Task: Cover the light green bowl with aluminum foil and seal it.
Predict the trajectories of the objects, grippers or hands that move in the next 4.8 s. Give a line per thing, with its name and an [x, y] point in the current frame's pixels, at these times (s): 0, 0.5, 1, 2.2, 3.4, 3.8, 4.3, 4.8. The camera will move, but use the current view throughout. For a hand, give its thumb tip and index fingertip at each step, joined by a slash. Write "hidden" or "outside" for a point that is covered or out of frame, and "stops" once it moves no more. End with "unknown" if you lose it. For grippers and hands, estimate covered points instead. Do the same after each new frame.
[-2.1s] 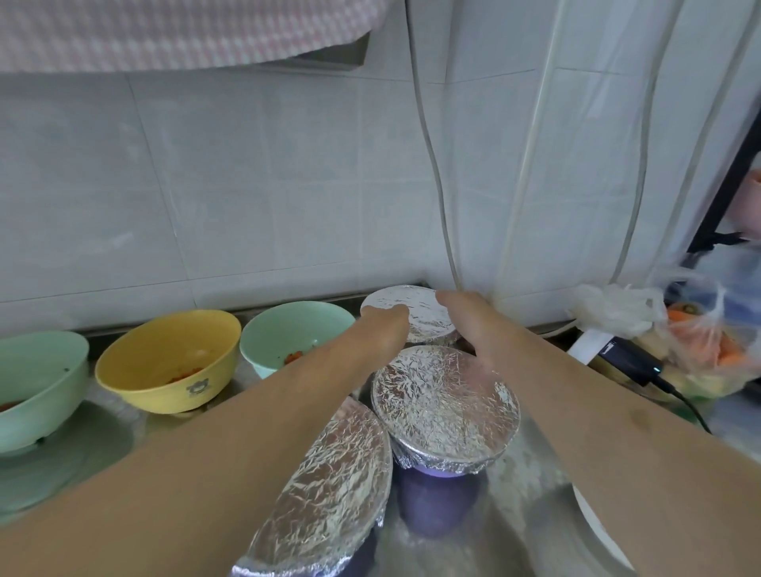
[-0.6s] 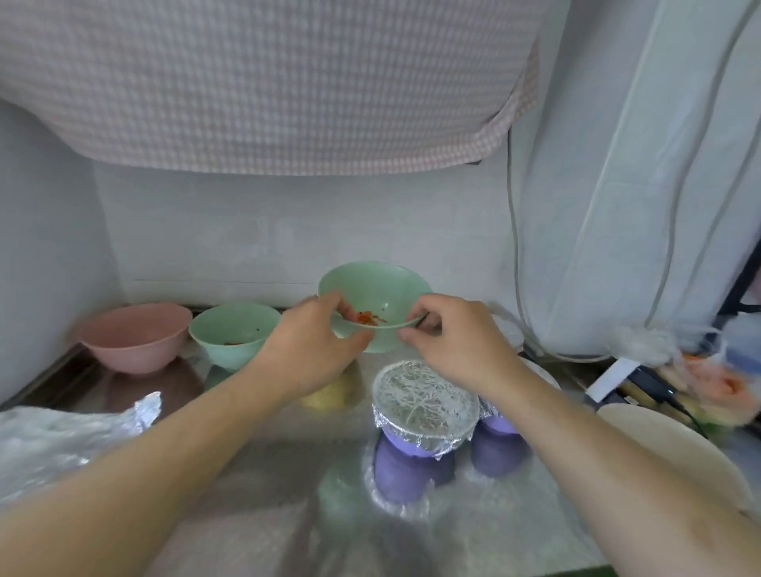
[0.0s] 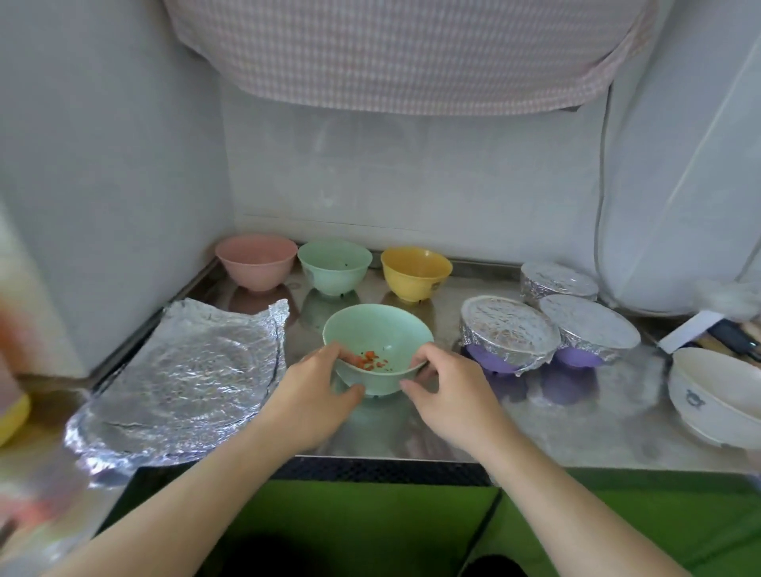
small aluminum foil sheet: [214, 369] [214, 369] [234, 376] [386, 344] [378, 351] [375, 360] [375, 365] [375, 368]
left hand: [362, 383]/[356, 358] [241, 391]/[250, 353] [253, 413]/[239, 384] [320, 350]/[341, 310] [338, 288]/[342, 281] [374, 317]/[367, 309] [375, 315]/[373, 303] [363, 321]/[361, 337]
right hand: [402, 383]/[409, 369] [285, 380]/[275, 369] [275, 399]/[251, 389] [417, 305]/[426, 325] [437, 290]/[433, 291] [389, 321]/[389, 318] [382, 311]/[374, 312] [401, 328]/[396, 346]

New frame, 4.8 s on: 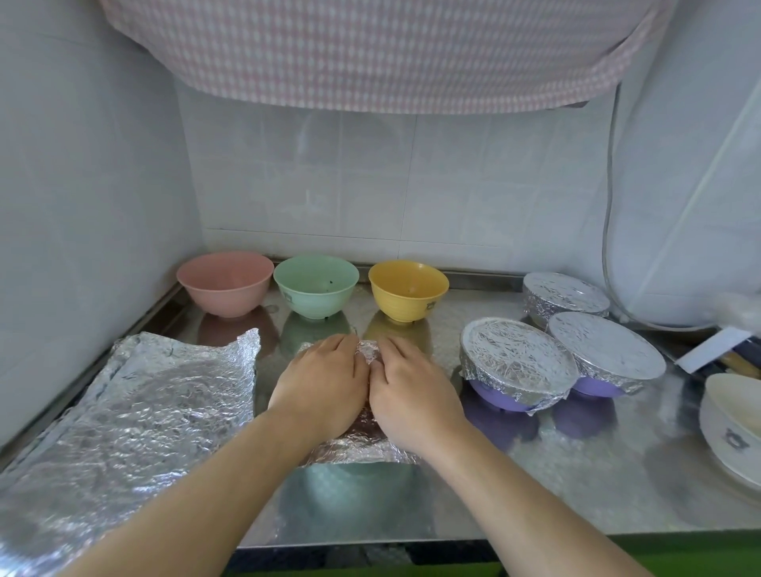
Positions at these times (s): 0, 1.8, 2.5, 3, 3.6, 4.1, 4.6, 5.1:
light green bowl with food bits: [373, 418] [373, 418] [373, 418] [373, 418] [373, 418] [373, 418] [351, 414] [337, 397]
small aluminum foil sheet: [365, 404] [364, 409] [377, 405] [384, 406] [371, 411] [351, 395] [356, 383] [353, 375]
left hand: [348, 362]/[347, 378] [349, 340]/[350, 333] [350, 372]/[337, 368] [374, 381]/[340, 344] [360, 359]/[357, 354] [361, 454]/[364, 453] [354, 455]/[356, 440] [347, 437]/[348, 429]
right hand: [394, 370]/[388, 388] [399, 380]/[393, 380] [418, 357]/[411, 343] [421, 361]/[415, 348] [379, 356]/[371, 349] [377, 355]/[369, 358] [377, 446]/[371, 428] [362, 434]/[371, 429]

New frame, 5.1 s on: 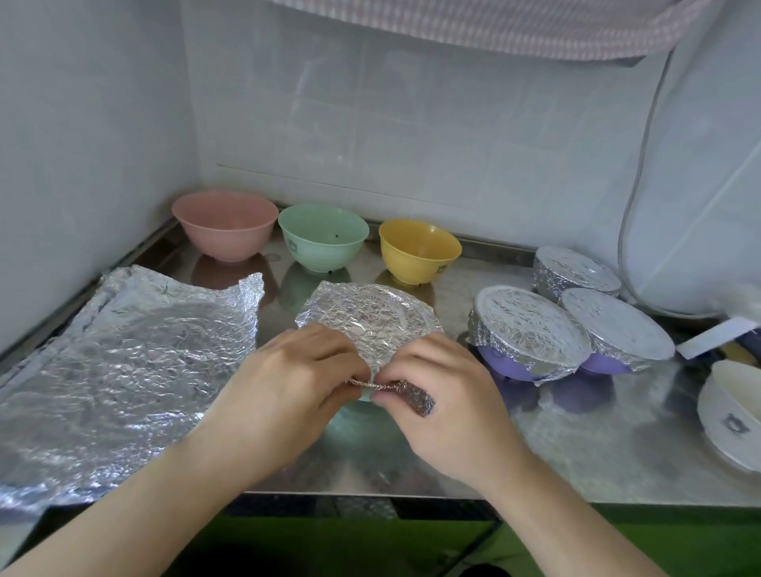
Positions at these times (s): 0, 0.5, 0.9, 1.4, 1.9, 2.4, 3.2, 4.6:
light green bowl with food bits: [371, 343] [362, 346] [364, 349] [360, 350] [361, 354] [365, 354] stops
left hand: [360, 390]/[361, 383] [338, 379]/[339, 379] [360, 397]/[356, 390] [365, 395]/[362, 384] [363, 396]/[360, 382] [369, 401]/[366, 387] [355, 387]/[348, 387] [377, 405]/[364, 391]
right hand: [375, 389]/[385, 385] [378, 392]/[386, 387] [368, 391]/[375, 389] [375, 388]/[379, 387] [380, 385]/[388, 387] [381, 386]/[386, 389] [395, 387]/[400, 390] [393, 394]/[408, 390]

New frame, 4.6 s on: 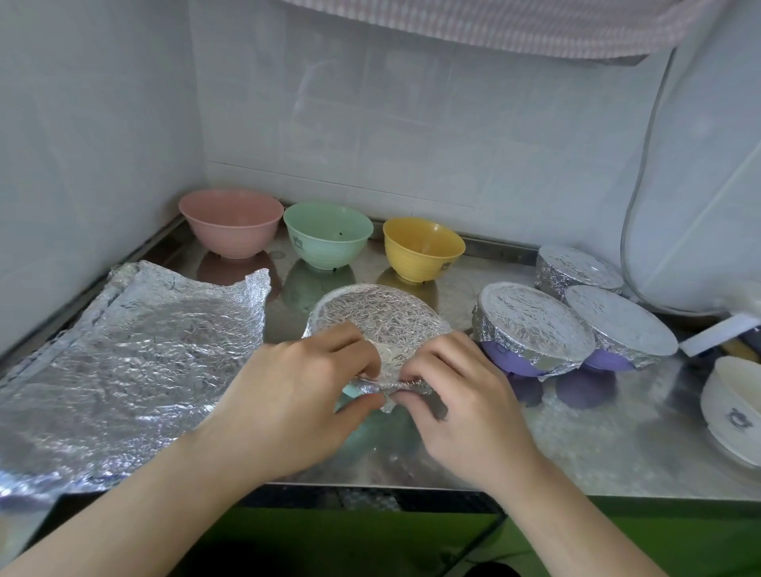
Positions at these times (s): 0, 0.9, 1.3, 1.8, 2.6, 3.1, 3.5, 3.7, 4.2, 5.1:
left hand: [385, 396]/[372, 383] [369, 391]/[367, 382] [357, 385]/[357, 384] [368, 382]/[363, 383] [367, 383]/[361, 385] [369, 383]/[364, 384] [371, 386]/[363, 385] [367, 384]/[358, 379] [365, 387]/[358, 384] [369, 381]/[364, 386]
right hand: [400, 387]/[414, 383] [401, 380]/[412, 386] [405, 381]/[411, 386] [404, 379]/[411, 385] [397, 384]/[407, 387] [400, 378]/[407, 387] [386, 382]/[398, 386] [392, 384]/[403, 382] stops

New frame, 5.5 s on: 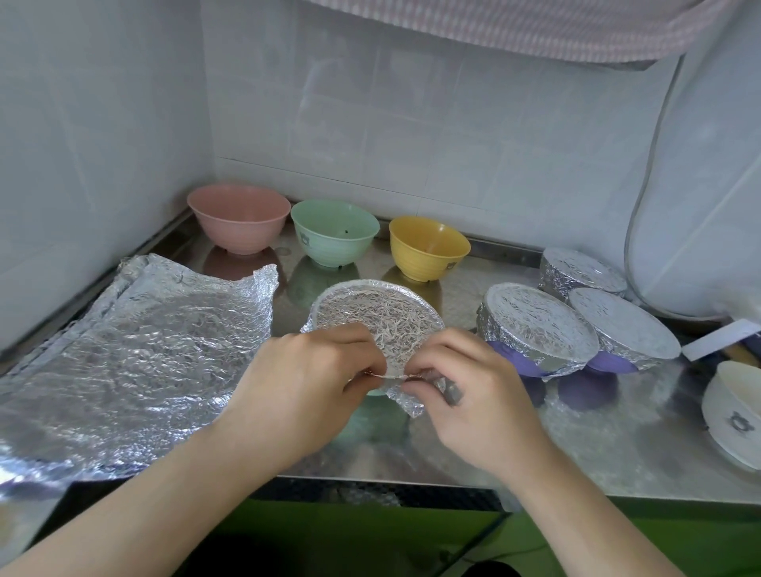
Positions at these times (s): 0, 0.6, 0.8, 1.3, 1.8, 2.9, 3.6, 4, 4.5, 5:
left hand: [378, 376]/[373, 380] [377, 384]/[376, 381] [378, 382]/[375, 380] [376, 382]/[370, 381] [373, 381]/[365, 377] [359, 369]/[357, 369] [365, 379]/[362, 375] [369, 377]/[364, 377] [370, 381]/[366, 377] [375, 389]/[368, 378]
right hand: [406, 380]/[415, 377] [404, 375]/[414, 380] [405, 380]/[413, 377] [409, 375]/[414, 375] [399, 376]/[410, 376] [397, 373]/[403, 375] [388, 375]/[391, 381] [392, 379]/[399, 380] [401, 379]/[408, 381] [392, 381]/[406, 381]

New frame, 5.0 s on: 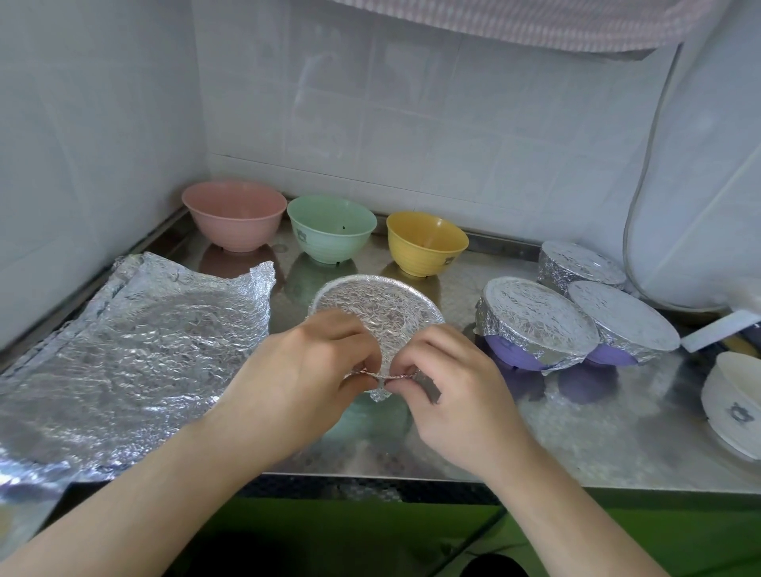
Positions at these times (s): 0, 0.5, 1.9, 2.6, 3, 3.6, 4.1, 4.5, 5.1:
right hand: [392, 377]/[405, 376] [381, 384]/[409, 375] [398, 371]/[401, 379] [408, 373]/[410, 377] [401, 374]/[408, 378] [391, 380]/[397, 379] [395, 380]/[404, 381] [411, 376]/[412, 375] [378, 388]/[412, 377]

